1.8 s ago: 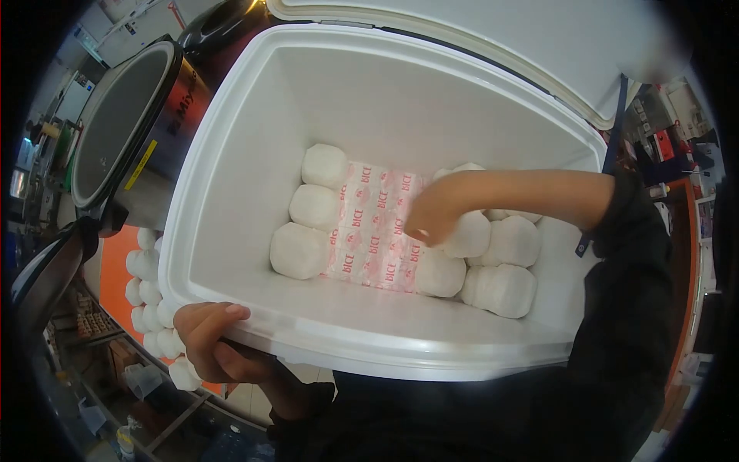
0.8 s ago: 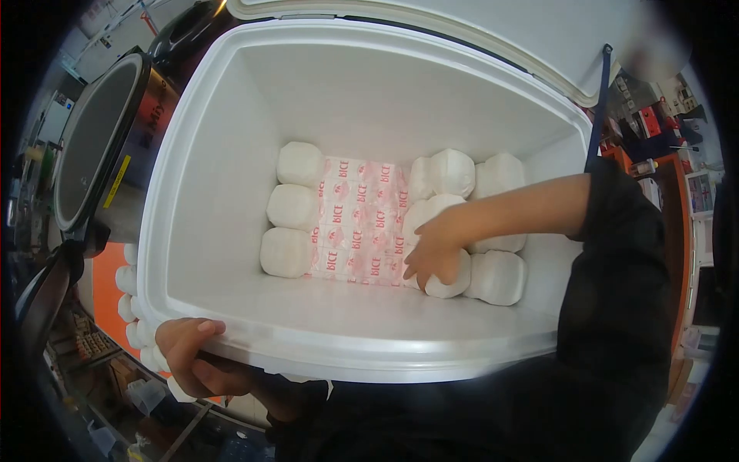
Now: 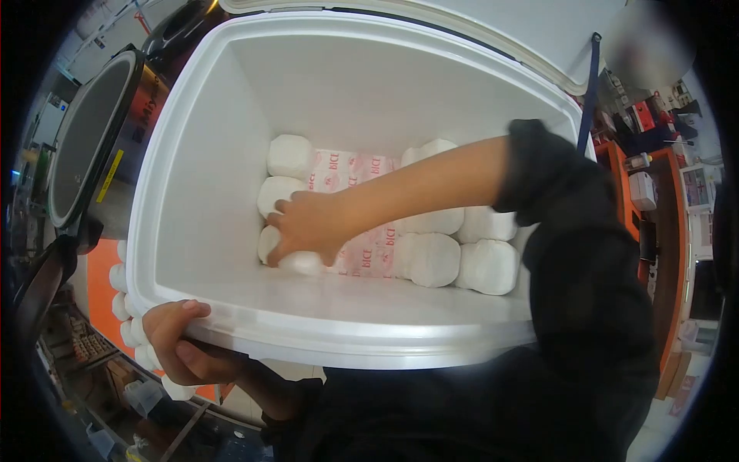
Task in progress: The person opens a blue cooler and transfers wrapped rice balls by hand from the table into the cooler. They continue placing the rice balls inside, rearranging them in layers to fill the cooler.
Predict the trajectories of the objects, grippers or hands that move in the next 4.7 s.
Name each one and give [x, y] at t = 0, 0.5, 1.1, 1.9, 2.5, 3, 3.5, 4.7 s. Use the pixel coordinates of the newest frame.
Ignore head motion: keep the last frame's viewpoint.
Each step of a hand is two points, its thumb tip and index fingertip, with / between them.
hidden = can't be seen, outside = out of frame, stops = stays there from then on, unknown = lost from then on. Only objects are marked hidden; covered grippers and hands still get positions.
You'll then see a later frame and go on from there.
white wrapped rice ball: [300, 256] [452, 261] [447, 257] stops
white wrapped rice ball: [281, 194] [281, 194] [270, 205] [412, 188] [454, 203] stops
white wrapped rice ball: [290, 156] [290, 156] [290, 156] [290, 156] [290, 156] [284, 158] [373, 148] [452, 159]
left hand: [182, 343]/[188, 300] [183, 345]/[188, 303] [184, 338]/[191, 304] [193, 331]/[186, 310] [192, 336]/[190, 307] [191, 340]/[192, 306] [186, 344]/[192, 310] [181, 346]/[191, 310]
right hand: [326, 252]/[282, 264] [479, 252]/[445, 270] [294, 203]/[262, 214] [432, 218]/[390, 163] [466, 188]/[421, 169] [281, 178]/[289, 124] [404, 155]/[350, 132] [469, 174]/[444, 174]

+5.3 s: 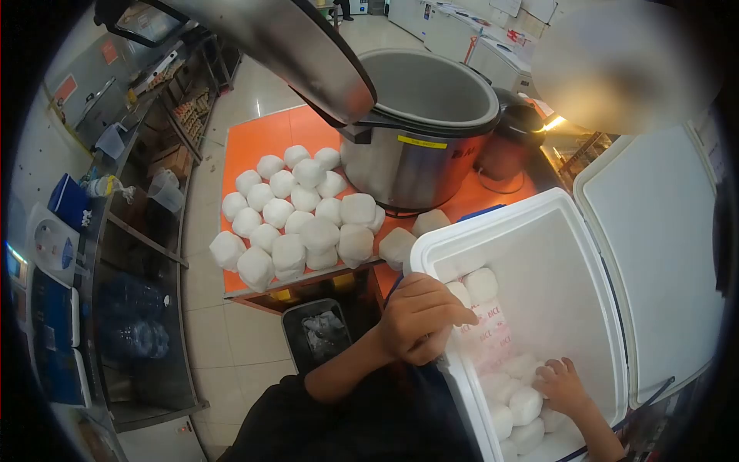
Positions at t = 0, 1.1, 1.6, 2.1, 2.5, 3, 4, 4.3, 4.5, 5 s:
white wrapped rice ball: [480, 285] [476, 287] [495, 294] [563, 415] [560, 418] [563, 415] [569, 409] stops
white wrapped rice ball: [457, 296] [457, 296] [457, 296] [457, 296] [457, 296] [454, 303] [530, 435] stops
white wrapped rice ball: [422, 313] [422, 313] [422, 313] [422, 313] [422, 313] [422, 313] [422, 313] [422, 313] [424, 313] [461, 349]
right hand: [544, 390]/[539, 382] [486, 306]/[483, 272] [513, 318]/[508, 278] [576, 424]/[569, 404] [560, 403]/[564, 376] [451, 304]/[454, 285] [542, 433]/[538, 430] [538, 400]/[535, 397] [442, 315]/[445, 302] [463, 357]/[463, 330]

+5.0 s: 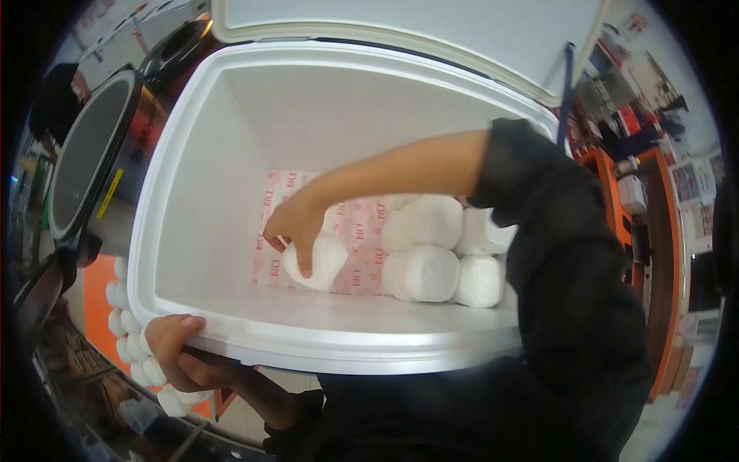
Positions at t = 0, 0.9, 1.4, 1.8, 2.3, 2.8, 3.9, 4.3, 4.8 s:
white wrapped rice ball: [315, 261] [492, 279] stops
white wrapped rice ball: hidden [154, 326] [185, 283] [143, 363] [503, 148] [512, 164] [503, 164] stops
white wrapped rice ball: [167, 323] [167, 323] [167, 323] hidden hidden hidden [176, 358] [454, 171] [449, 164]
left hand: [183, 352]/[187, 318] [179, 357]/[162, 362] [190, 275]/[166, 282] [154, 348]/[145, 334] [499, 179]/[534, 118] [492, 186]/[530, 138] [155, 326]/[139, 322] [504, 207]/[434, 152] [455, 146]/[419, 133]
right hand: [312, 275]/[293, 250] [515, 298]/[469, 271] [568, 315]/[538, 288] [558, 289]/[549, 244] [565, 282]/[568, 240] [574, 283]/[577, 247] [554, 280]/[545, 223] [561, 279]/[559, 232] [570, 281]/[574, 242]

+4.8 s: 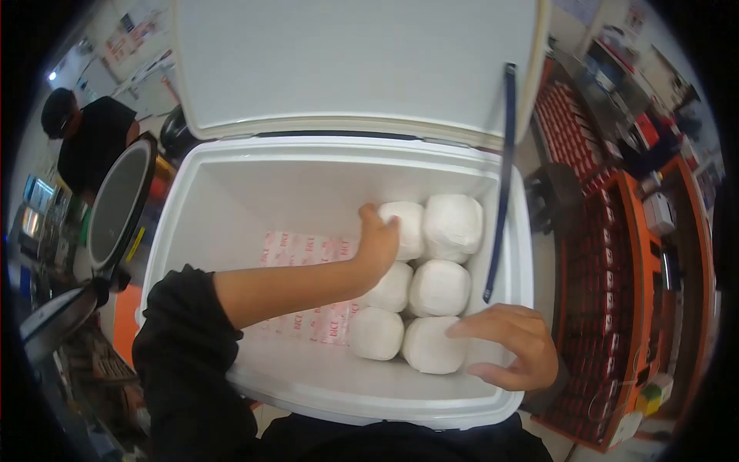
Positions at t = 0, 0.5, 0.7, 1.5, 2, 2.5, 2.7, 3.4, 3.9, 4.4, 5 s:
white wrapped rice ball: hidden [111, 374] [186, 350] [117, 384] [399, 287] [392, 276] [385, 283] stops
white wrapped rice ball: hidden hidden hidden hidden hidden hidden [168, 375] [202, 347] [238, 343] [338, 327] [380, 340]
left hand: [398, 212]/[371, 200] [117, 378]/[101, 370] [185, 337]/[170, 337] [128, 380]/[131, 350] [391, 312]/[388, 256] [398, 283]/[361, 236] [374, 194]/[335, 196] [208, 356]/[187, 343] [184, 343]/[171, 333] [361, 349]/[344, 302] [359, 334]/[344, 306]
right hand: [468, 366]/[461, 328] [449, 358]/[432, 317] [450, 363]/[434, 316] [456, 353]/[447, 306] [470, 356]/[466, 310] [477, 366]/[469, 325] [480, 347]/[475, 306] [470, 340]/[466, 299] [479, 338]/[474, 291] [487, 341]/[480, 303] [481, 344]/[473, 304]

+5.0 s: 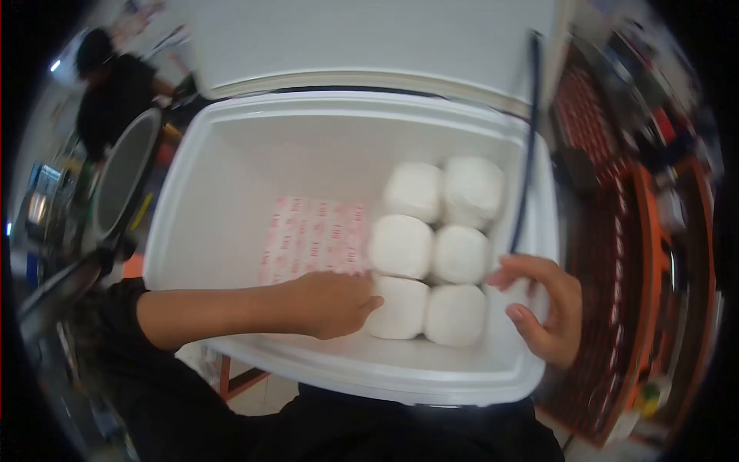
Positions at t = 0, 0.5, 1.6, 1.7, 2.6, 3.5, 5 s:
white wrapped rice ball: hidden [164, 310] [421, 260] [472, 253] [469, 246] stops
white wrapped rice ball: hidden hidden hidden hidden [159, 331] [148, 358] [457, 320]
left hand: [375, 297]/[360, 268] [171, 301]/[158, 298] [400, 304]/[437, 214] [452, 287]/[476, 218] [167, 334]/[156, 331] [171, 357]/[159, 294] [200, 385]/[191, 369]
right hand: [509, 310]/[505, 264] [489, 343]/[474, 285] [543, 323]/[545, 296] [608, 347]/[606, 333] [473, 377]/[441, 326] [527, 333]/[517, 287] [353, 347]/[310, 318]

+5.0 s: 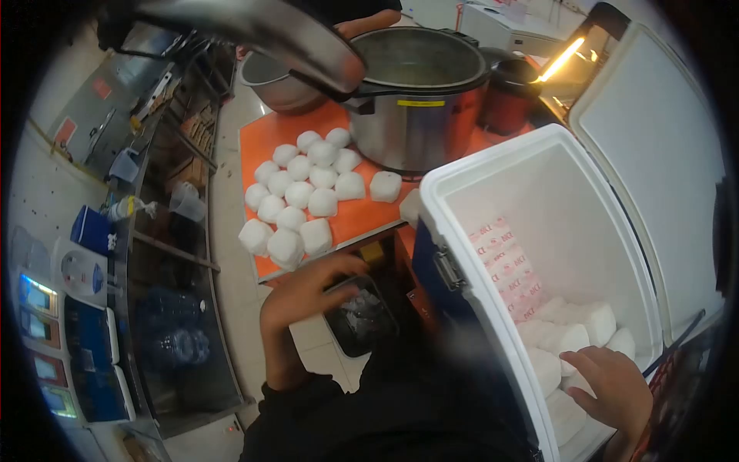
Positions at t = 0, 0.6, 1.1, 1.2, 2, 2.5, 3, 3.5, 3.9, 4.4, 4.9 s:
white wrapped rice ball: [316, 237] [319, 234] [310, 221] [343, 231] [606, 323] [602, 325] [597, 327] [609, 318] stops
white wrapped rice ball: [285, 246] [285, 246] hidden hidden hidden hidden [284, 246] [255, 230] [591, 359] [589, 359] hidden
left hand: [352, 298]/[356, 275] [316, 247]/[317, 216] [342, 233]/[319, 192] [384, 204]/[380, 189] [617, 331]/[621, 305] [596, 277]/[609, 255] [298, 249]/[276, 223] [280, 256]/[282, 225] [587, 371]/[625, 347] [583, 379]/[631, 356] [242, 228]/[221, 219]
right hand: [570, 396]/[570, 362] [566, 391]/[565, 354] [613, 421]/[626, 378] [609, 433]/[626, 391] outside/[577, 461] [621, 313]/[604, 296] [615, 317]/[606, 304] [637, 389]/[643, 360] outside/[614, 457] outside/[599, 461] [562, 358]/[566, 329]

